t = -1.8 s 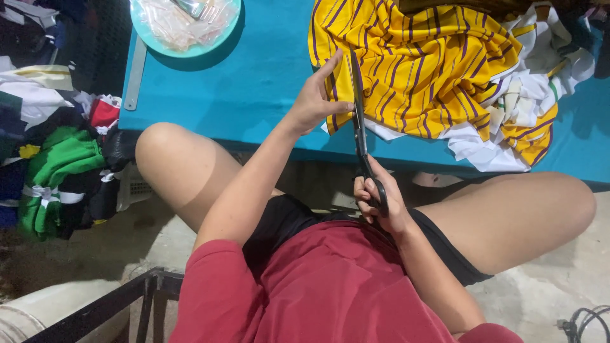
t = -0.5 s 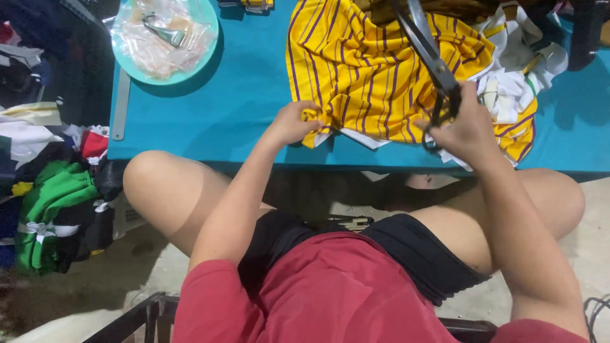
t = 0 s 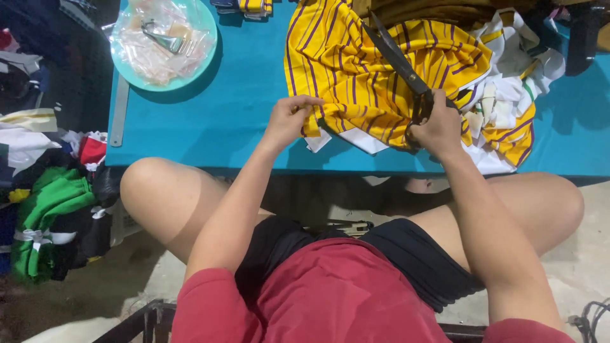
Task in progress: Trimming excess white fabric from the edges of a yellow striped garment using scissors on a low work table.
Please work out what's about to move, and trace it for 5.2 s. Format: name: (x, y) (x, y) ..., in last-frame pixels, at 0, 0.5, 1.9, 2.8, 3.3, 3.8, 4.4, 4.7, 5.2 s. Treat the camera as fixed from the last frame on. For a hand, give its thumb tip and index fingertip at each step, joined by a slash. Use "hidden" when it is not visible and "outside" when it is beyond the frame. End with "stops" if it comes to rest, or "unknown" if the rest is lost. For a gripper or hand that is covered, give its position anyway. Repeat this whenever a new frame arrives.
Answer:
large black-handled scissors: (415, 81) (475, 60) (449, 71) (362, 168) (357, 183) (355, 182) (351, 183) (348, 175) (343, 167)
left hand: (307, 109)/(322, 102) (312, 117)/(324, 128) (313, 113)/(330, 115) (317, 104)/(317, 75) (287, 93)/(304, 78) (295, 102)/(317, 96) (318, 108)/(317, 75) (322, 113)/(321, 78) (325, 116)/(320, 75)
right hand: (422, 123)/(428, 96) (438, 108)/(468, 73) (434, 112)/(459, 81) (382, 200)/(363, 174) (379, 217)/(356, 192) (376, 214)/(354, 190) (374, 218)/(351, 192) (367, 214)/(347, 185) (359, 207)/(341, 176)

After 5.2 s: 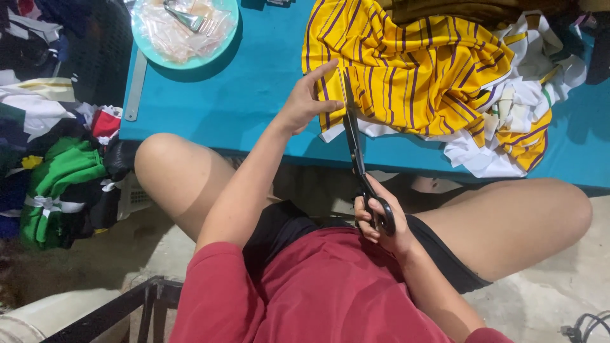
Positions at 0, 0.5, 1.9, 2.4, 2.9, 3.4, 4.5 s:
left hand: (341, 107)/(339, 64) (345, 111)/(343, 67) (341, 98)/(340, 68) (340, 105)/(341, 61) (347, 120)/(346, 66) (348, 121)/(346, 66) (347, 127)/(347, 68)
right hand: (372, 198)/(354, 167) (364, 188)/(352, 158) (356, 191)/(352, 162) (362, 189)/(352, 159) (363, 188)/(352, 158) (356, 191)/(353, 161) (358, 191)/(357, 161)

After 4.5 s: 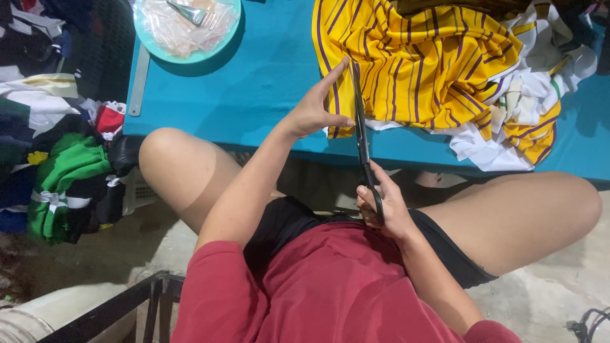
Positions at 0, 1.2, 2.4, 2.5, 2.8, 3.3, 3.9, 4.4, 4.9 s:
large black-handled scissors: (363, 149) (487, 85) (428, 64) (428, 68) (425, 73) (428, 74) (518, 62) (491, 62) (491, 62)
yellow striped garment: (415, 67) (406, 66) (405, 67) (402, 70) (400, 71) (405, 71) (408, 70) (404, 68) (403, 67)
left hand: (351, 124)/(350, 65) (329, 95)/(337, 91) (306, 86)/(326, 71) (307, 88)/(328, 75) (314, 82)/(332, 67) (323, 106)/(345, 98) (318, 86)/(331, 76) (322, 91)/(333, 84) (317, 99)/(336, 83)
right hand: (361, 189)/(360, 159) (465, 139)/(497, 84) (437, 105)/(443, 71) (438, 105)/(444, 72) (426, 97)/(440, 79) (428, 94)/(443, 74) (511, 74)/(528, 57) (468, 73)/(475, 57) (437, 92)/(438, 78)

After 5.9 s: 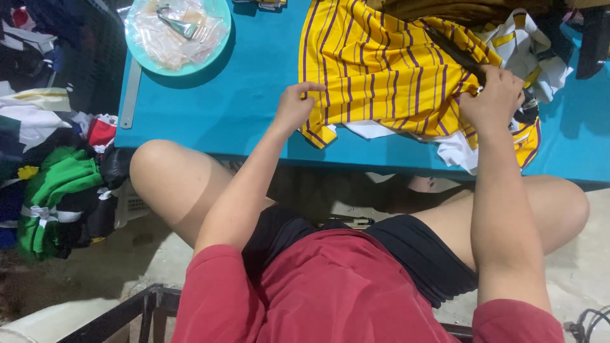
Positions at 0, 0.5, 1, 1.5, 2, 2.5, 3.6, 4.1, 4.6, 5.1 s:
large black-handled scissors: (474, 67) (474, 67) (486, 70) (504, 68) (521, 84) stops
yellow striped garment: (391, 74) (393, 77) (391, 77) (392, 77) (392, 72) (387, 61) (391, 63) (390, 60) (389, 64) (389, 66)
left hand: (315, 97)/(322, 89) (314, 93)/(323, 87) (293, 81)/(301, 66) (306, 109)/(316, 107) (316, 83)/(317, 57) (333, 100)/(338, 79) (326, 94)/(328, 74) (324, 103)/(328, 76) (326, 112)/(332, 86) (321, 108)/(328, 91)
right hand: (469, 96)/(483, 67) (473, 102)/(485, 83) (482, 94)/(493, 71) (496, 88)/(506, 62) (403, 117)/(421, 93) (463, 69)/(472, 67) (406, 107)/(422, 94) (433, 89)/(438, 87) (431, 92)/(437, 88) (414, 116)/(415, 111)

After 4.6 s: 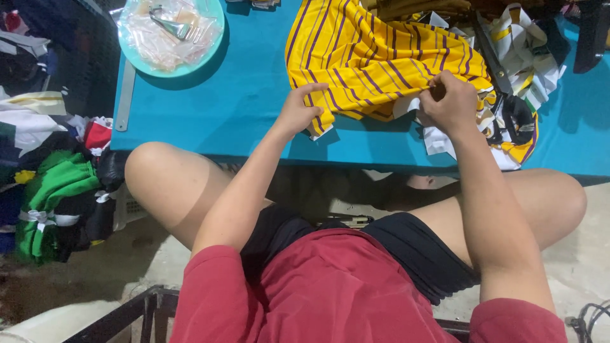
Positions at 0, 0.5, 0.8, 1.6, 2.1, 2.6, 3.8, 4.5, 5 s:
yellow striped garment: (383, 62) (383, 64) (382, 64) (384, 77) (388, 82) (397, 81) (388, 67) stops
left hand: (321, 111)/(326, 85) (316, 107)/(323, 90) (318, 102)/(328, 97) (288, 109)/(300, 91) (352, 48)/(345, 26) (348, 38)/(341, 12) (313, 127)/(307, 122) (313, 114)/(302, 114) (312, 114)/(299, 116)
right hand: (426, 89)/(431, 85) (410, 114)/(410, 109) (421, 93)/(421, 84) (407, 108)/(419, 85) (451, 61)/(462, 47) (438, 79)/(464, 46) (403, 123)/(400, 110) stops

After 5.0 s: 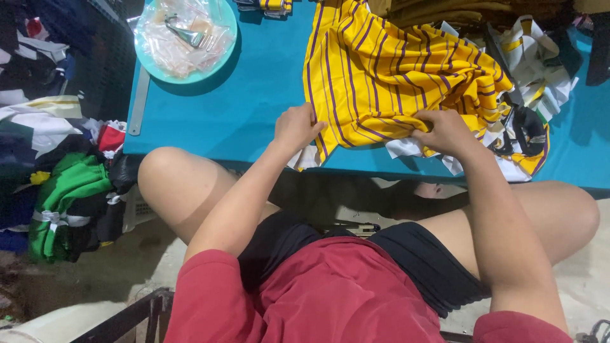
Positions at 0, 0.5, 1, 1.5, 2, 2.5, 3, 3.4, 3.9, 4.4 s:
yellow striped garment: (400, 78) (401, 80) (402, 81) (403, 82) (401, 83) (398, 83) (393, 84) (401, 89) stops
left hand: (324, 124)/(312, 126) (324, 125)/(312, 126) (325, 125)/(312, 127) (319, 123)/(312, 128) (317, 125)/(311, 130) (316, 101)/(310, 111) (323, 117)/(313, 107) (332, 120)/(330, 127) (334, 129)/(327, 125) (334, 134)/(327, 131)
right hand: (416, 136)/(415, 121) (416, 136)/(416, 121) (418, 133)/(417, 119) (411, 138)/(410, 124) (412, 119)/(414, 118) (406, 130)/(418, 112) (433, 100)/(445, 80) (478, 101)/(489, 93) (503, 118)/(516, 99) (500, 127)/(512, 120)

